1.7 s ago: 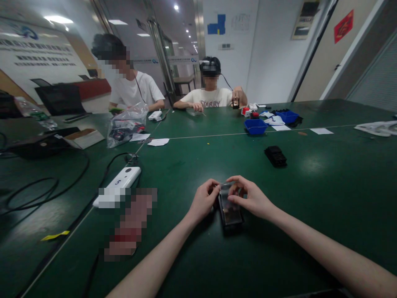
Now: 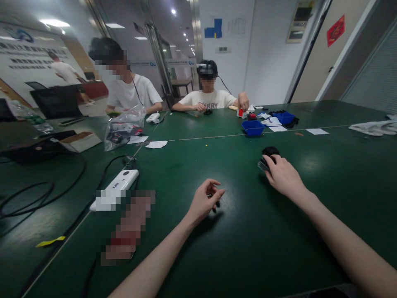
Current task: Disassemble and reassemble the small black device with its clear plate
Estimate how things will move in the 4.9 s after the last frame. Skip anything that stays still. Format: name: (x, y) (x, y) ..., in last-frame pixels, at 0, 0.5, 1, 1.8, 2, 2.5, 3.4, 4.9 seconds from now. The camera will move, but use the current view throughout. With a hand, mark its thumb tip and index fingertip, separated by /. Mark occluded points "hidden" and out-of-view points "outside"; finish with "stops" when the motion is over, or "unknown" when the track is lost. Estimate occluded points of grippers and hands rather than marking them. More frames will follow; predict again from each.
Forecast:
small black device: (268, 164) (295, 170) (306, 182) stops
small black device: (272, 152) (272, 152) (271, 156) (259, 158) (227, 181) (221, 203) (225, 205) (225, 209)
clear plastic plate: hidden hidden hidden hidden (272, 159) (272, 159) (242, 175) (225, 200)
left hand: (224, 191)/(220, 187) (225, 192)/(223, 192) (226, 192)/(222, 195) (222, 189)/(221, 191) (215, 183)/(216, 177) (216, 185)/(218, 183) (218, 186)/(219, 186) (220, 188)/(220, 190)
right hand: (266, 169)/(263, 156) (292, 175)/(289, 168) (271, 161)/(280, 154) (260, 159)/(259, 153) (236, 179)/(229, 176) (236, 181)/(230, 173) (240, 184)/(242, 181) (228, 197)/(230, 181)

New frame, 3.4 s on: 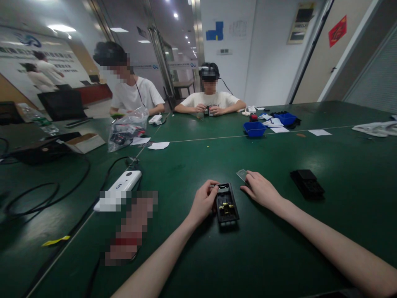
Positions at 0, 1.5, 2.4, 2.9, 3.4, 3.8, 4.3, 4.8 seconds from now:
small black device: (227, 206) (228, 210) (228, 212) (228, 210) (227, 202) (235, 185) (270, 159) (271, 157)
clear plastic plate: (244, 176) (227, 201) (228, 204) (228, 207) (227, 200) (235, 184) hidden hidden
right hand: (242, 185)/(244, 182) (229, 199)/(231, 182) (230, 201)/(225, 185) (230, 202)/(223, 188) (227, 201)/(222, 185) (235, 188)/(232, 168) (274, 164)/(269, 157) (273, 165)/(268, 159)

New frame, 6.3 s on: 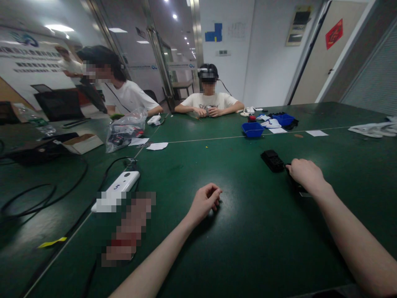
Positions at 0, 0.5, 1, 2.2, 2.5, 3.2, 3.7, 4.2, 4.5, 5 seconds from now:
small black device: (298, 183) (253, 182) (226, 210) stops
clear plastic plate: (306, 195) (306, 195) (306, 195) hidden hidden (233, 193) (225, 203) (225, 206) stops
right hand: (286, 165)/(292, 169) (251, 167)/(246, 170) (230, 189)/(228, 195) (286, 178)/(288, 182) (269, 183)/(266, 183) (232, 185)/(232, 172) (225, 198)/(224, 183) (225, 202)/(223, 187) stops

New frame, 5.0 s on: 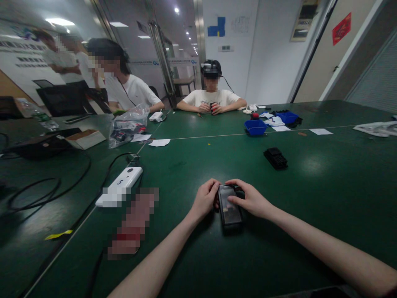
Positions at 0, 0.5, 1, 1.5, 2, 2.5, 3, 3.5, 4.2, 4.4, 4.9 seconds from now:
small black device: (230, 209) (231, 204) (241, 181) (287, 171) (296, 175) (306, 180) stops
small black device: (275, 158) (275, 158) (275, 158) (275, 158) (275, 158) (273, 156) (263, 156) (226, 194) (228, 205) stops
clear plastic plate: hidden hidden hidden hidden hidden hidden hidden (277, 161) (271, 160) (259, 165) (244, 178)
left hand: (220, 184)/(222, 190) (225, 186)/(220, 186) (226, 186)/(221, 181) (223, 183)/(223, 187) (222, 183)/(225, 189) (223, 183)/(225, 190) (223, 184)/(225, 188) (217, 180)/(218, 179) (221, 185)/(222, 186) stops
right hand: (229, 198)/(225, 185) (228, 192)/(224, 185) (239, 185)/(232, 168) (285, 179)/(277, 167) (287, 174)/(289, 167) (273, 160)/(280, 150) (264, 158)/(267, 149) (234, 190)/(224, 182) (258, 171)/(264, 162) (254, 175)/(256, 170) (242, 184)/(242, 174)

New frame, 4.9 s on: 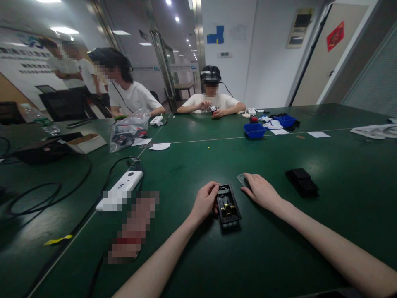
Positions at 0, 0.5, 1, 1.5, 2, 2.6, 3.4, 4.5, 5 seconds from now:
small black device: (302, 182) (302, 182) (302, 182) (302, 182) (302, 182) (302, 182) (302, 182) (302, 182) (291, 173)
small black device: (228, 207) (229, 209) (230, 212) (229, 211) (228, 211) (228, 210) (234, 186) (271, 158) (274, 159)
clear plastic plate: (243, 180) (244, 182) (231, 196) (228, 201) (228, 203) (229, 206) (235, 184) hidden hidden
left hand: (220, 187)/(223, 190) (222, 188)/(224, 191) (222, 188)/(223, 192) (224, 188)/(224, 192) (224, 188)/(224, 191) (224, 188)/(224, 191) (220, 183)/(218, 180) (219, 184)/(222, 189) (220, 185)/(223, 191)
right hand: (242, 187)/(241, 177) (247, 183)/(239, 172) (230, 190)/(229, 174) (226, 196)/(225, 182) (227, 198)/(224, 184) (228, 199)/(223, 186) (236, 186)/(232, 167) (269, 164)/(269, 156) (286, 172)/(292, 172)

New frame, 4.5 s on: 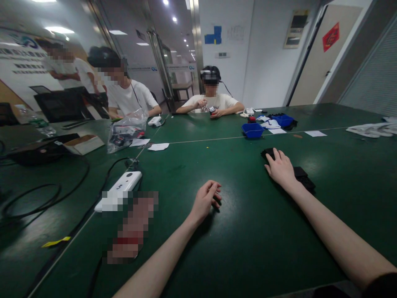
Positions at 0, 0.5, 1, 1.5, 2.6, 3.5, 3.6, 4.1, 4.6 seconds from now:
small black device: (304, 179) (289, 171) (260, 174) (227, 207) (230, 207) stops
clear plastic plate: hidden hidden (298, 182) (298, 182) hidden (247, 198) (247, 193) (230, 195) (230, 201)
right hand: (267, 163)/(267, 155) (284, 171)/(289, 171) (260, 161)/(253, 165) (232, 188)/(230, 194) (279, 173)/(286, 179) (243, 184)/(235, 180) (243, 179)/(236, 176) (229, 192)/(227, 179) (229, 197)/(226, 183)

